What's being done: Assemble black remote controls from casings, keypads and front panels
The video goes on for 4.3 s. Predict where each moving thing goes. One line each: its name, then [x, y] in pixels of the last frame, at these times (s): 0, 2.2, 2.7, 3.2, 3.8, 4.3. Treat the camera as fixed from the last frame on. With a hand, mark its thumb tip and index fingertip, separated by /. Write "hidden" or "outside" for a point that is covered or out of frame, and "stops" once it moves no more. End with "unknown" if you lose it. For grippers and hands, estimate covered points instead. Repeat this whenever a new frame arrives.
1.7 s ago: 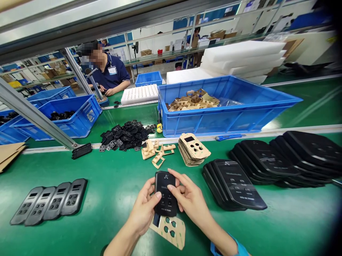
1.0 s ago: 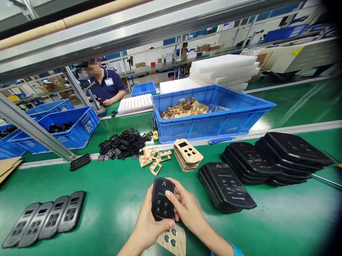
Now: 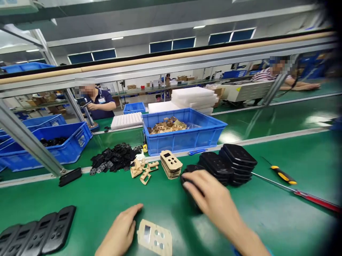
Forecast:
black remote control with front panel: [191, 182] [200, 182] stops
black adhesive-backed front panel: [155, 238] hidden [176, 201] [174, 198] [156, 208] [156, 209]
black remote casing with keypad: [60, 229] [76, 231] [141, 202] [148, 201] [150, 204] [151, 204]
left hand: [134, 225]/[142, 206] [80, 236]/[76, 222] [144, 205]/[140, 186] [144, 199]/[147, 193] [148, 202]/[149, 194] [151, 204]/[150, 194]

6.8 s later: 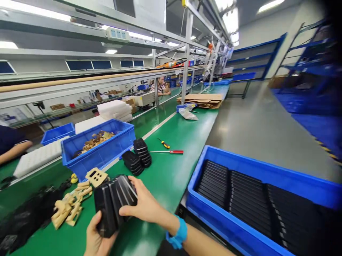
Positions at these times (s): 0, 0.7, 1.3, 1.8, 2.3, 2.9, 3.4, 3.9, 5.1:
leaning stack of black remotes: [115, 204] [129, 213] [123, 223] [115, 219] [122, 195] [124, 197] [222, 160] [217, 162] [216, 160]
stack of black remotes: [133, 163] [133, 163] [133, 163] [133, 163] [133, 163] [133, 163] [133, 163] [133, 163] [124, 168]
left hand: [105, 211]/[106, 204] [128, 214]/[131, 201] [122, 218]/[121, 214] [118, 211]/[117, 209] unknown
right hand: [118, 216]/[127, 178] [294, 215]/outside unknown

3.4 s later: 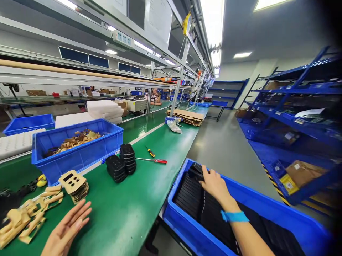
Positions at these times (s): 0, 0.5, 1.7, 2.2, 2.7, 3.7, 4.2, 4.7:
stack of black remotes: [116, 169] [116, 169] [108, 172] [179, 187] [192, 183] stops
tall stack of black remotes: [128, 159] [128, 159] [128, 159] [128, 159] [128, 159] [128, 159] [127, 165] [191, 192]
left hand: [85, 220]/[86, 202] [84, 223]/[89, 214] [107, 169]/[109, 167] [155, 223]/[145, 188] [124, 209]/[122, 191] [116, 160]/[117, 165] [121, 155]/[128, 161] [178, 198]/[159, 177]
right hand: [199, 179]/[200, 166] [191, 174]/[200, 171] unknown

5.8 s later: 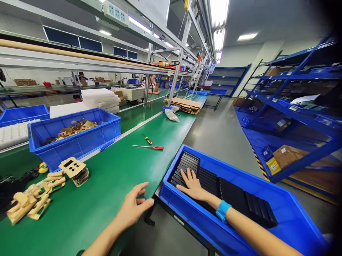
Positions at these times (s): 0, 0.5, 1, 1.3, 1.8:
pile of tan backing paper scraps: [33, 197] [33, 197] [33, 197] [31, 205] [42, 209]
left hand: [152, 201]/[148, 185] [129, 224]/[133, 209] [24, 223]/[68, 195] outside/[0, 227] [24, 209]/[38, 199]
right hand: [177, 182]/[183, 170] [181, 172]/[177, 169] unknown

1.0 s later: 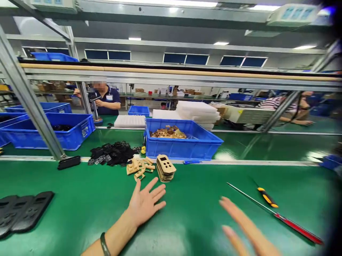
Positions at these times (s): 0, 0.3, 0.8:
left hand: [142, 178]/[162, 180] [119, 174]/[136, 171] [138, 167]/[142, 166]

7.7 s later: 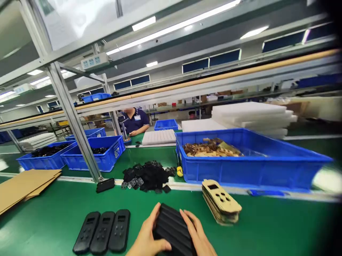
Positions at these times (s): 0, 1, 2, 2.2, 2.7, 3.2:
stack of black remote casings: [174, 230] [176, 225] [163, 235] [167, 235] [161, 225] [168, 223]
left hand: [168, 245]/[160, 204] [157, 217]/[159, 205] [147, 206]/[150, 192] [155, 209]/[159, 203] [153, 209]/[152, 202] [153, 216]/[154, 204]
right hand: outside/[180, 211] [189, 238]/[188, 217] outside/[166, 214] outside/[169, 217] [158, 244]/[162, 220] [176, 241]/[177, 221]

